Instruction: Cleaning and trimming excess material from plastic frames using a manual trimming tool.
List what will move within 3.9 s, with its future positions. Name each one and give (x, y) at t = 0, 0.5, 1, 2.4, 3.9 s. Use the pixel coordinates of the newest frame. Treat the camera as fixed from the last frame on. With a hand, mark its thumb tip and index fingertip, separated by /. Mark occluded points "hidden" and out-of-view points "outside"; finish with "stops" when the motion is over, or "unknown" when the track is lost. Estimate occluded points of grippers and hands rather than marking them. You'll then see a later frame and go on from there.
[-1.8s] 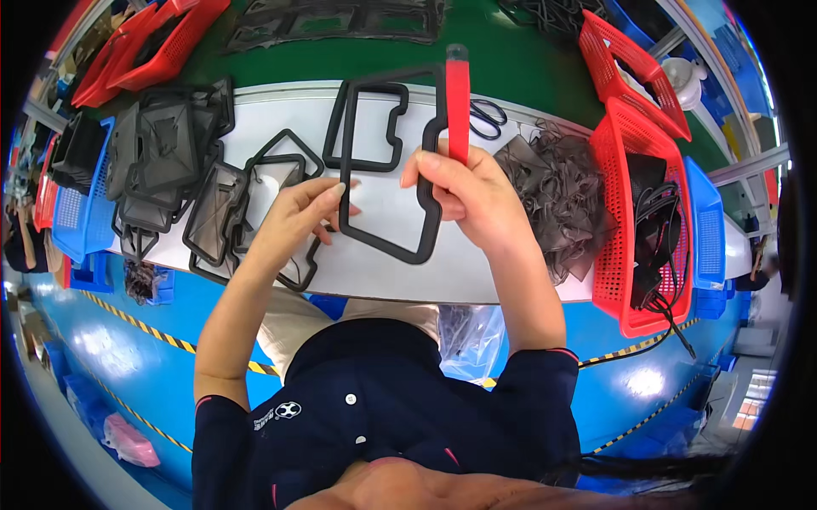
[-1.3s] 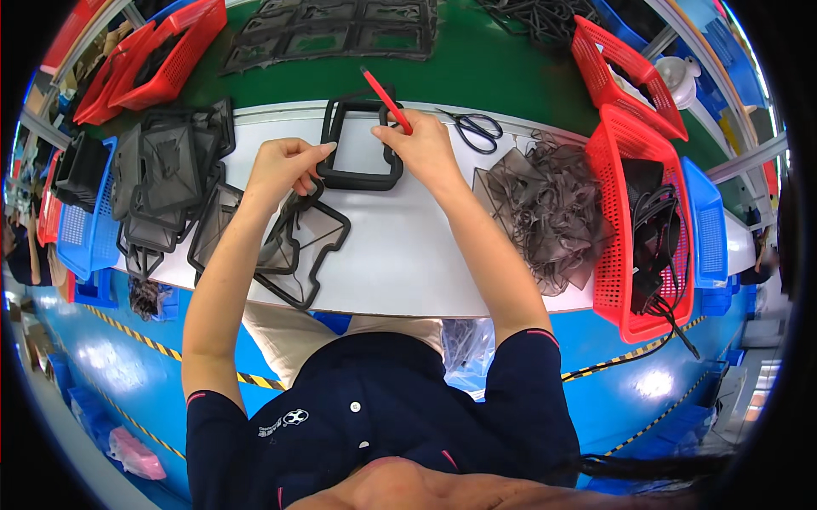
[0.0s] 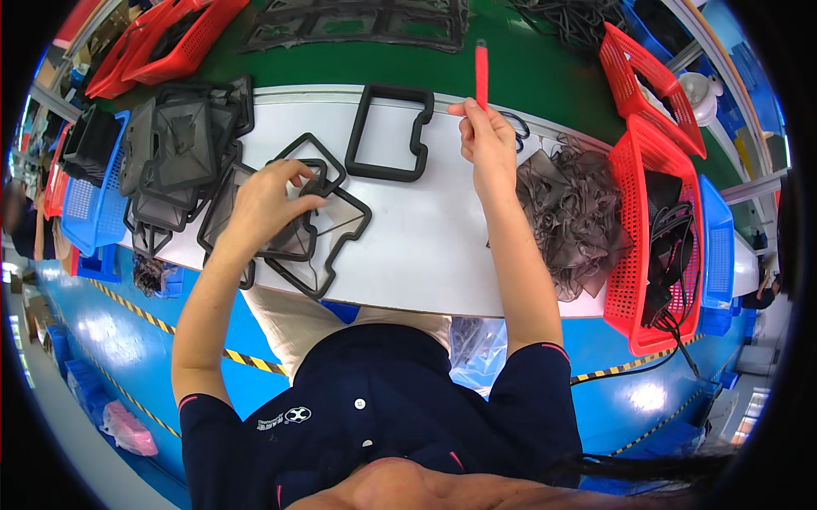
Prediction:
red trimming knife: (481, 79) (460, 141) (375, 198) (341, 201) (424, 114)
black notched frame: (306, 171) (209, 111) (299, 174) (314, 227) (389, 126)
black notched frame: (286, 212) (226, 173) (293, 209) (316, 265) (326, 248)
left hand: (313, 195)/(301, 179) (190, 123)/(194, 111) (272, 190)/(274, 176) (253, 252)/(224, 212) (363, 112)/(349, 117)
right hand: (467, 104)/(451, 117) (415, 144)/(402, 136) (328, 221)/(318, 214) (366, 242)/(376, 224) (424, 133)/(428, 132)

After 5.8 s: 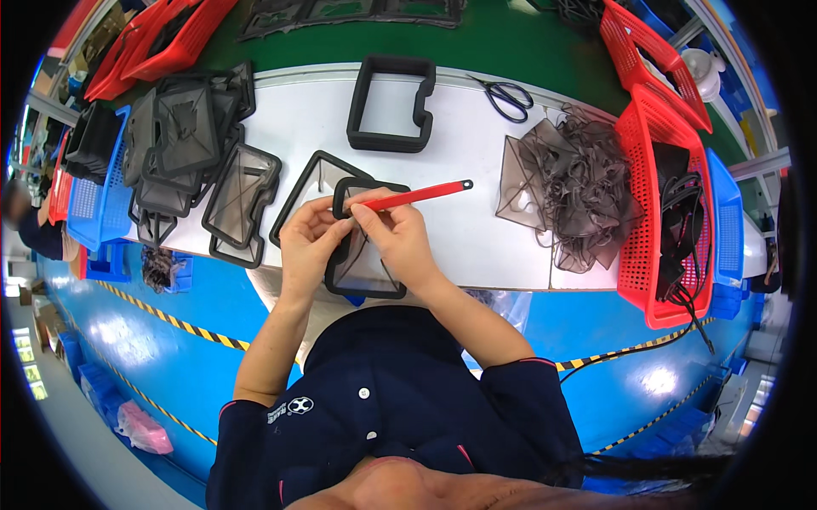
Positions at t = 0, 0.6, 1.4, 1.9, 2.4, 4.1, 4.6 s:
red trimming knife: (411, 196) (627, 215) (478, 209) (438, 216) (434, 226) (525, 160) (399, 151)
black notched frame: (369, 240) (326, 197) (409, 243) (397, 259) (387, 258) (365, 194) (359, 157)
translucent gray film scrap: (366, 259) (504, 173) hidden hidden hidden hidden hidden
left hand: (348, 222)/(342, 200) (266, 207)/(261, 205) (351, 276)/(336, 220) (348, 229)/(357, 210) (346, 233)/(352, 218) (325, 177)/(319, 180) (322, 146)/(298, 170)
right hand: (358, 208)/(351, 202) (592, 171)/(591, 165) (429, 214)/(415, 211) (388, 230)/(374, 224) (379, 242)/(367, 234) (500, 177)/(491, 170) (396, 169)/(416, 167)

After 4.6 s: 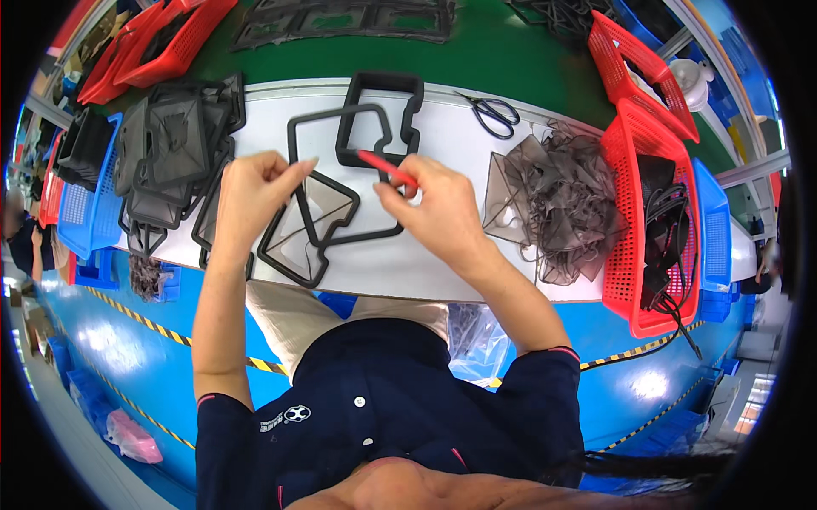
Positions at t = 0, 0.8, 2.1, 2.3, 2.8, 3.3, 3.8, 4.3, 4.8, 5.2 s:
red trimming knife: (387, 170) (406, 98) (460, 212) (409, 219) (407, 224) (390, 271) (607, 243) (601, 225) (440, 106) (418, 98)
black notched frame: (347, 175) (378, 115) stops
black notched frame: (308, 229) (308, 229) (360, 249) (357, 265) (356, 266) (362, 269) (369, 224) (316, 247) (319, 240) (316, 233)
translucent gray film scrap: (305, 229) (305, 229) (362, 252) (359, 274) (355, 272) (353, 272) (506, 199) (557, 194) hidden hidden
left hand: (311, 163)/(287, 186) (362, 90)/(331, 107) (335, 223)/(332, 190) (338, 244)/(332, 218) (335, 247)/(331, 227) (343, 257)/(335, 230) (299, 237)/(289, 223) (285, 234)/(277, 224) (294, 232)/(287, 223) (297, 230)/(293, 219)
right hand: (383, 188)/(403, 185) (408, 121)/(425, 126) (417, 212)/(399, 199) (365, 224)/(353, 218) (362, 233)/(351, 229) (355, 251)/(352, 236) (579, 207)/(579, 196) (591, 207)/(592, 200) (407, 115)/(401, 102) (395, 100)/(387, 97)

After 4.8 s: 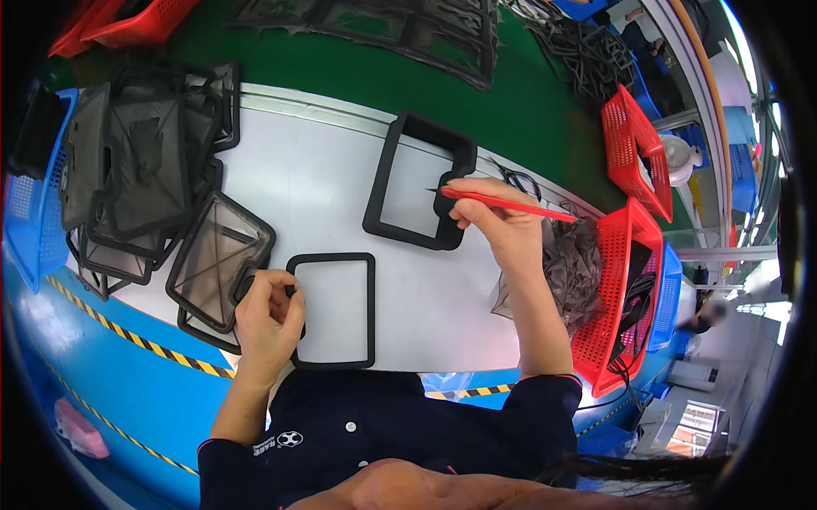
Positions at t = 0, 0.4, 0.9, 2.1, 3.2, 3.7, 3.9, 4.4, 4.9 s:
red trimming knife: (504, 204) (481, 184) (515, 149) (417, 191) (409, 198) (413, 186) (420, 180) (487, 143) (503, 153)
black notched frame: (419, 180) (419, 180) (419, 180) (419, 180) (419, 180) (419, 180) (419, 180) (421, 185) (450, 214)
left hand: (297, 296)/(291, 286) (304, 297)/(301, 287) (303, 298)/(302, 289) (303, 298)/(302, 290) (382, 278)/(382, 214) (381, 275)/(381, 211) (384, 278)/(382, 214) (386, 207)/(356, 212) (433, 225)/(403, 233)
right hand: (465, 201)/(458, 181) (452, 177)/(441, 166) (515, 159)/(506, 145) (439, 200)/(439, 194) (434, 207)/(435, 201) (435, 197)/(435, 193) (439, 192)/(442, 186) (481, 154)/(485, 143) (489, 165)/(475, 146)

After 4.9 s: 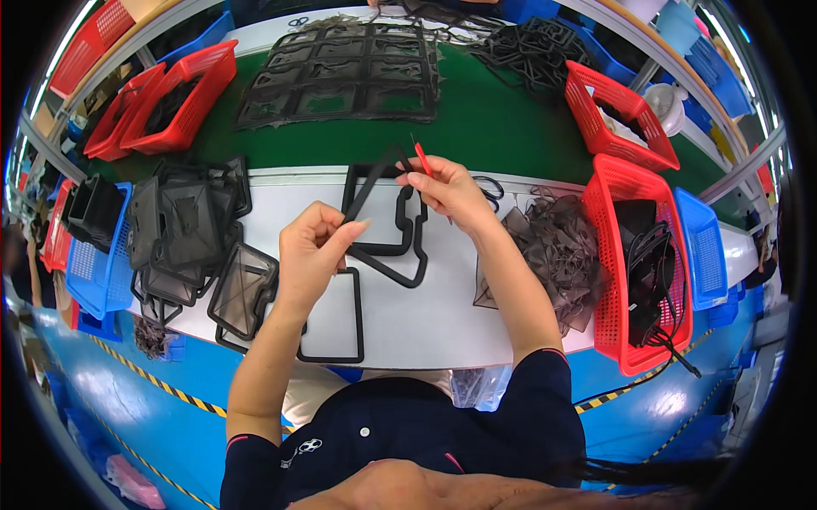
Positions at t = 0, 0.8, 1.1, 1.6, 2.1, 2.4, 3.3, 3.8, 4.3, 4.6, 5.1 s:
red trimming knife: (425, 163) (444, 192) (440, 200) (430, 210) (465, 428) (461, 422) (404, 293) (416, 308) (521, 284) (423, 300) (391, 304)
black notched frame: (386, 219) (347, 247) (358, 263) (340, 264) hidden hidden hidden hidden hidden hidden hidden
black notched frame: (331, 315) (331, 315) (331, 315) (331, 315) (331, 315) (331, 315) (373, 313) (374, 318) (353, 334) (359, 331) (361, 336)
left hand: (360, 225)/(341, 235) (308, 271)/(290, 273) (308, 278)/(296, 278) (275, 242)/(269, 246) (134, 140)/(139, 132) (263, 281)/(263, 269) (370, 368)/(367, 348) (375, 355)/(402, 338) (331, 306)/(327, 305) (323, 306)/(333, 305) (321, 318)/(334, 319)
right hand: (410, 175)/(406, 167) (410, 217)/(406, 205) (405, 220)/(400, 217) (413, 228)/(410, 212) (591, 398)/(325, 494) (495, 403)/(358, 440) (386, 314)/(372, 312) (401, 307)/(378, 310) (524, 266)/(503, 240) (417, 299)/(384, 300) (355, 317)/(347, 306)

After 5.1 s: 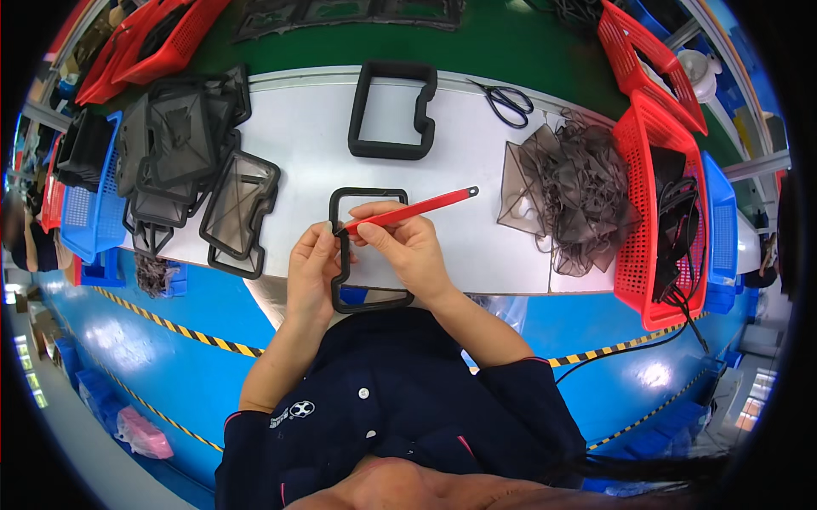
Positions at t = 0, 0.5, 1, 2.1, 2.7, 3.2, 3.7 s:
red trimming knife: (408, 210) (417, 212) (393, 281) (628, 210) (385, 238) (489, 216) (606, 188)
black notched frame: (371, 250) (377, 250) (375, 253) (302, 244) (349, 268) (356, 270) (290, 226)
left hand: (326, 227)/(341, 229) (330, 230)/(342, 233) (337, 232)/(342, 231) (260, 235)/(261, 230) (315, 258)/(308, 228) (331, 257)/(323, 229) (283, 200)/(265, 159)
right hand: (367, 224)/(357, 212) (372, 225)/(361, 217) (358, 255)/(353, 236) (620, 195)/(621, 190) (338, 247)/(326, 230) (447, 196)/(442, 183) (580, 180)/(572, 179)

